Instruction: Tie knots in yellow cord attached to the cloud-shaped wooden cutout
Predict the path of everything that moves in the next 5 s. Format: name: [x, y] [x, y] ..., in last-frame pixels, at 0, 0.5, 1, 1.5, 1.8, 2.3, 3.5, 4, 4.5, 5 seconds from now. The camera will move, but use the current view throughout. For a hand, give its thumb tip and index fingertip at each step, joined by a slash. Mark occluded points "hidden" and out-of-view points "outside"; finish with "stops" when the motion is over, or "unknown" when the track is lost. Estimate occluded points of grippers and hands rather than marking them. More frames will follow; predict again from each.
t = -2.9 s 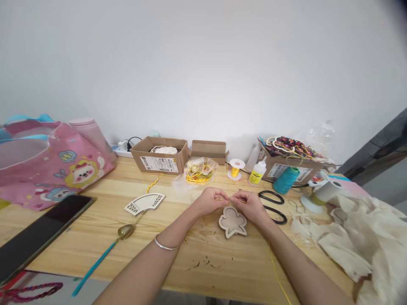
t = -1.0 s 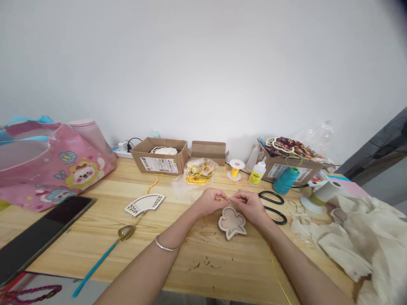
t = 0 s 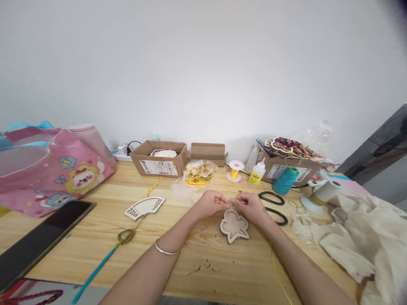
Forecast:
right hand: [231, 199]/[233, 205] [233, 196]/[234, 207] [233, 196]/[232, 203] [238, 194]/[233, 196] [238, 196]/[235, 198] [239, 196]/[238, 200] [239, 196]/[238, 200] [239, 197]/[238, 200] [241, 196]/[243, 200] [231, 200]/[230, 201]

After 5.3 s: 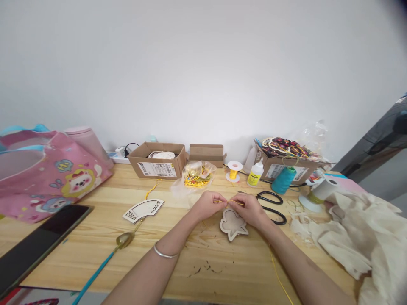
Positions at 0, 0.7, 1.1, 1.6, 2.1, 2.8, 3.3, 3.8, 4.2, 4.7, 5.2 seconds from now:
right hand: [230, 201]/[229, 205] [231, 200]/[230, 206] [232, 199]/[230, 205] [233, 197]/[231, 201] [233, 198]/[231, 201] [233, 198]/[232, 202] [234, 197]/[233, 200] [231, 198]/[232, 205] [231, 198]/[232, 203] [233, 197]/[233, 203] [229, 202]/[226, 196]

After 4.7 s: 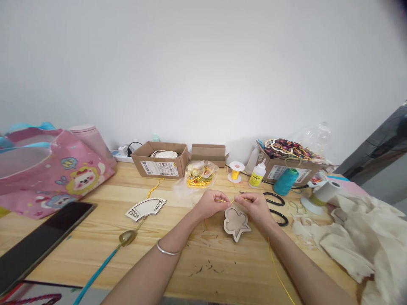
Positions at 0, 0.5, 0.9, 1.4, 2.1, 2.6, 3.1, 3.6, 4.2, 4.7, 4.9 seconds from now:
left hand: [231, 205]/[230, 204] [230, 205]/[229, 205] [230, 203]/[229, 204] [230, 203]/[230, 203] [227, 199]/[228, 201] [230, 201]/[231, 202] [228, 198]/[229, 200] [228, 198]/[229, 198] [228, 197]/[227, 196] [228, 198]/[227, 190] [228, 199]/[228, 190]
right hand: [236, 198]/[235, 203] [231, 203]/[228, 196] [233, 200]/[231, 204] [233, 200]/[235, 206] [233, 200]/[226, 193] [231, 202]/[228, 198] [231, 202]/[230, 203] [231, 202]/[229, 202] [231, 202]/[228, 201] stops

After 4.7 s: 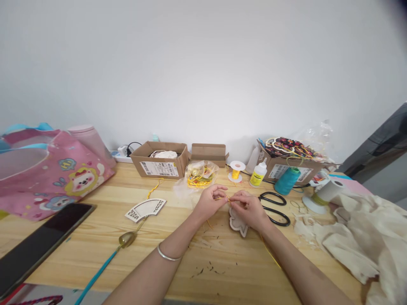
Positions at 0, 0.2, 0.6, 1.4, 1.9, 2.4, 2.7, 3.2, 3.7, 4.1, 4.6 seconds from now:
left hand: [229, 198]/[227, 190] [229, 199]/[228, 190] [231, 200]/[229, 191] [227, 198]/[226, 190] [226, 197]/[226, 189] [227, 199]/[229, 193] [229, 200]/[230, 200] stops
right hand: [232, 202]/[228, 200] [231, 201]/[227, 200] [231, 199]/[228, 199] [262, 202]/[259, 204] [234, 200]/[233, 195] [231, 203]/[228, 204] [232, 202]/[228, 205] [235, 197]/[232, 200] [240, 193]/[238, 196] [238, 194]/[235, 188] [233, 199]/[229, 202]

